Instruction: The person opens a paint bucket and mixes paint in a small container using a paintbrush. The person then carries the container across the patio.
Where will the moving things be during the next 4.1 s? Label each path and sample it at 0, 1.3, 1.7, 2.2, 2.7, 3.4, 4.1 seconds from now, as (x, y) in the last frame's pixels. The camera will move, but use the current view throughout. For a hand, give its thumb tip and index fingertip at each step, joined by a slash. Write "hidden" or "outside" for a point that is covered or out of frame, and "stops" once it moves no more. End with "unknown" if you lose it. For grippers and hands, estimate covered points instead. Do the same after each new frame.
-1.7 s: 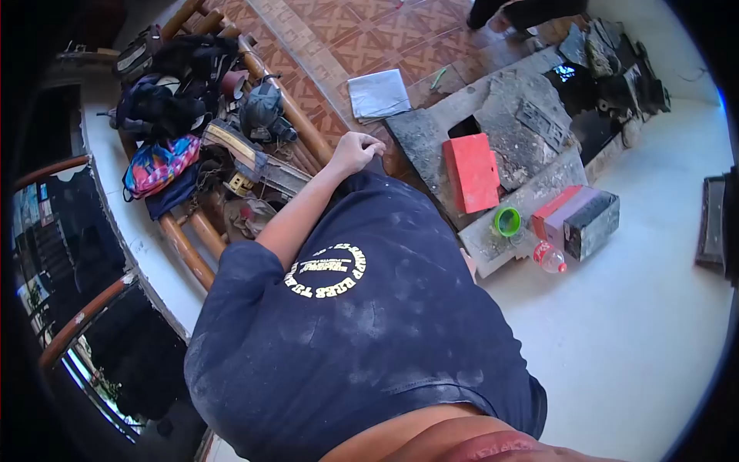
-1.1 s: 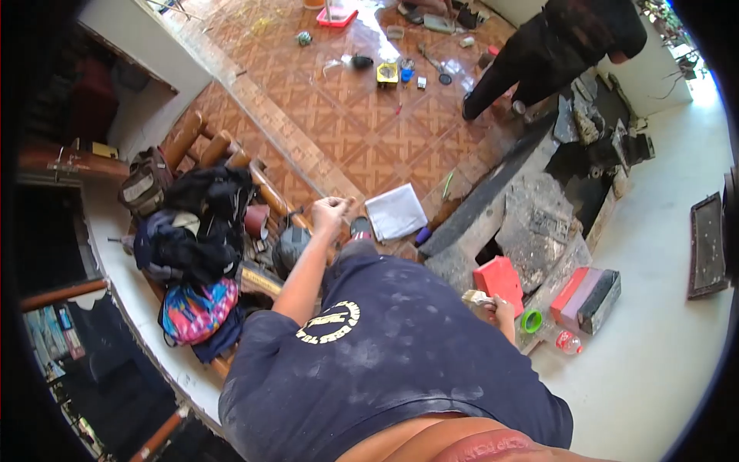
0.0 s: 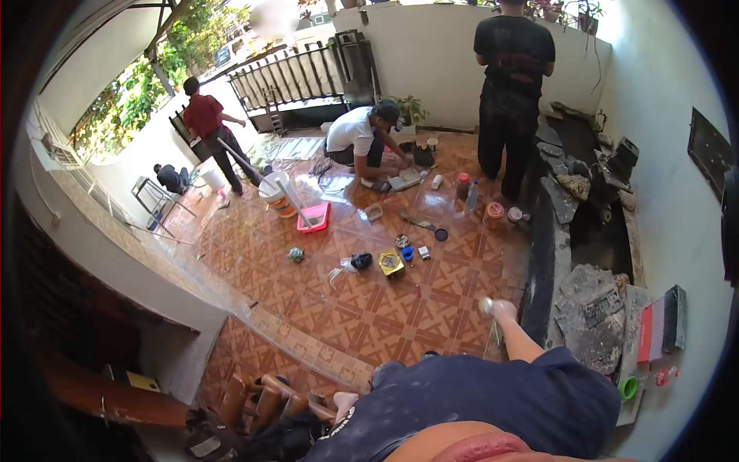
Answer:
wide paintbrush with white-stained handle: (487, 306) (460, 331) (473, 286) (394, 247) (361, 247) (262, 249) (205, 277)
left hand: (358, 394)/(359, 392) (291, 380)/(289, 375) (370, 420)/(370, 419) (340, 387)/(341, 385) (287, 374)/(286, 375) (283, 358)/(287, 362) (218, 378)/(222, 379)
right hand: (492, 307)/(494, 309) (463, 332)/(461, 335) (472, 289)/(471, 292) (407, 249)/(407, 250) (361, 245)/(362, 246) (266, 249)/(270, 250) (208, 276)/(209, 276)

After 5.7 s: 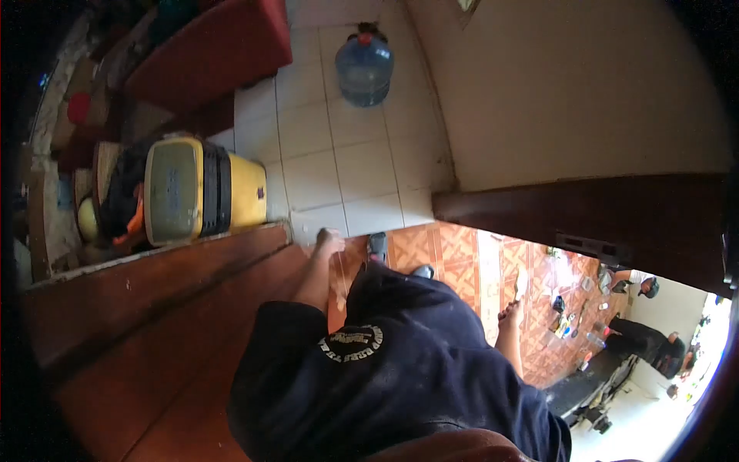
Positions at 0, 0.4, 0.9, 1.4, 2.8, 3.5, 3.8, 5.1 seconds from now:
wide paintbrush with white-stained handle: (520, 288) (535, 287) (570, 307) (590, 325) (642, 247) (646, 161) (636, 122) outside
left hand: (342, 241)/(337, 240) (413, 247)/(411, 240) (507, 303)/(507, 297) (564, 330)/(564, 322) (638, 259)/(636, 259) (646, 174)/(645, 177) (639, 133)/(637, 136) outside
right hand: (520, 295)/(513, 300) (525, 304)/(519, 299) (555, 325)/(552, 319) (578, 341)/(575, 335) (640, 264)/(637, 263) (647, 176)/(643, 176) (640, 137)/(637, 139) outside/(578, 1)

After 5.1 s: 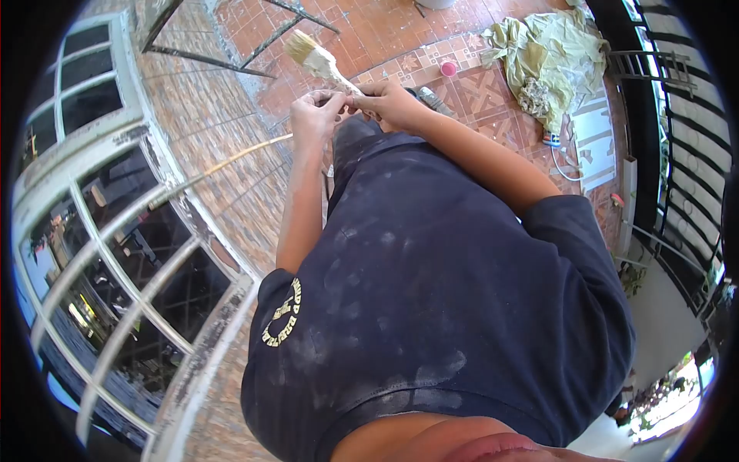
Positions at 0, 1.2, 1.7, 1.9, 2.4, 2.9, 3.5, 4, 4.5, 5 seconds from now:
wide paintbrush with white-stained handle: (323, 66) (461, 36) (460, 39) (465, 46) (458, 40) stops
left hand: (341, 94)/(341, 101) outside outside outside outside stops
right hand: (350, 103)/(350, 111) (445, 42)/(444, 43) (451, 48)/(455, 52) (446, 44)/(447, 48) (449, 28)/(449, 30) stops

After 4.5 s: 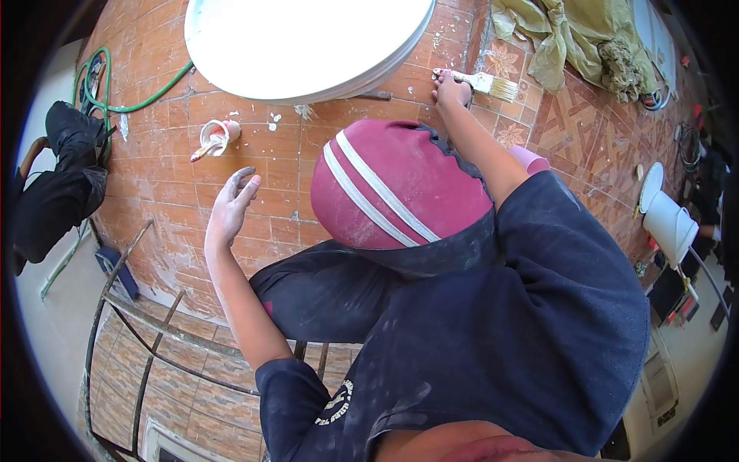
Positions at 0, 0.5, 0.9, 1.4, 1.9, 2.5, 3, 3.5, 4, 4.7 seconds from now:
left hand: (257, 178)/(253, 172) (259, 177)/(254, 172) (258, 177)/(253, 172) (258, 178)/(253, 171) (257, 177)/(251, 170) (260, 181)/(254, 174) (263, 178)/(260, 176) (263, 179)/(260, 175) (264, 183)/(259, 175) (239, 193)/(228, 191)
right hand: (446, 72)/(446, 78) (449, 71)/(446, 78) (443, 70)/(440, 78) (442, 66)/(437, 79) (435, 71)/(431, 81) (425, 73)/(427, 79) (430, 74)/(428, 76) (425, 71)/(424, 74) (428, 70)/(426, 72) (446, 69)/(445, 74)

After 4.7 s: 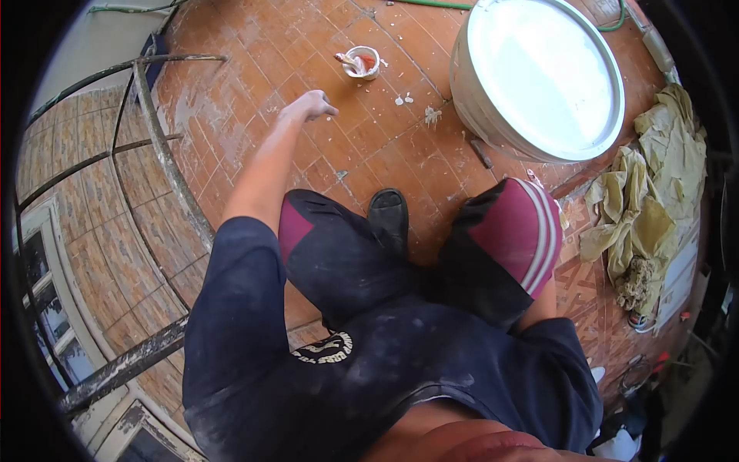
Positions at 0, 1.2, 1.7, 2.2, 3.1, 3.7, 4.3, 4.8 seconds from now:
small plastic paint cup with a little brush: (361, 64) (359, 65) (322, 42) (356, 64) stops
left hand: (340, 116)/(328, 106) (373, 77)/(354, 60) (328, 54)/(319, 32) (369, 78)/(353, 63) (324, 98)/(341, 98) (368, 107)/(370, 101) (413, 142)/(416, 140) (408, 131)/(406, 129)
right hand: (546, 188)/(541, 190) (573, 207)/(571, 213) (520, 142)/(532, 139) (518, 156)/(522, 149) (538, 132)/(533, 132) (419, 249)/(428, 227) (414, 235)/(430, 210) (410, 219)/(427, 203)

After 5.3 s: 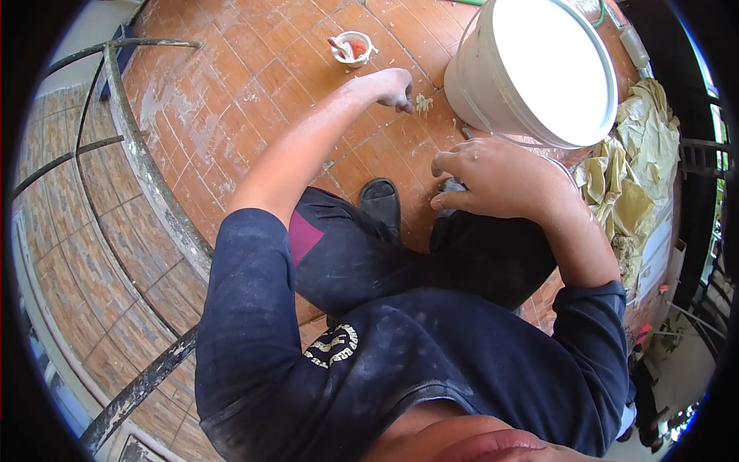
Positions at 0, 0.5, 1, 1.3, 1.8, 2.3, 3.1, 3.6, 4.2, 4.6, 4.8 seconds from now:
left hand: (407, 113)/(402, 108) (408, 100)/(410, 93) (412, 85)/(408, 82) (409, 88)/(405, 84) (412, 81)/(409, 77) (420, 86)/(404, 79) (420, 83)/(408, 75) (411, 78)/(414, 67) (413, 77)/(417, 70) (414, 68)/(425, 54) (422, 72)/(425, 53)
right hand: (445, 200)/(456, 177) (446, 199)/(455, 173) (451, 196)/(458, 168) (453, 196)/(458, 167) (456, 194)/(458, 165) (458, 193)/(457, 163) (461, 193)/(460, 161) (464, 195)/(463, 162) (509, 121)/(511, 104) (524, 108)/(538, 96) (522, 110)/(534, 98)

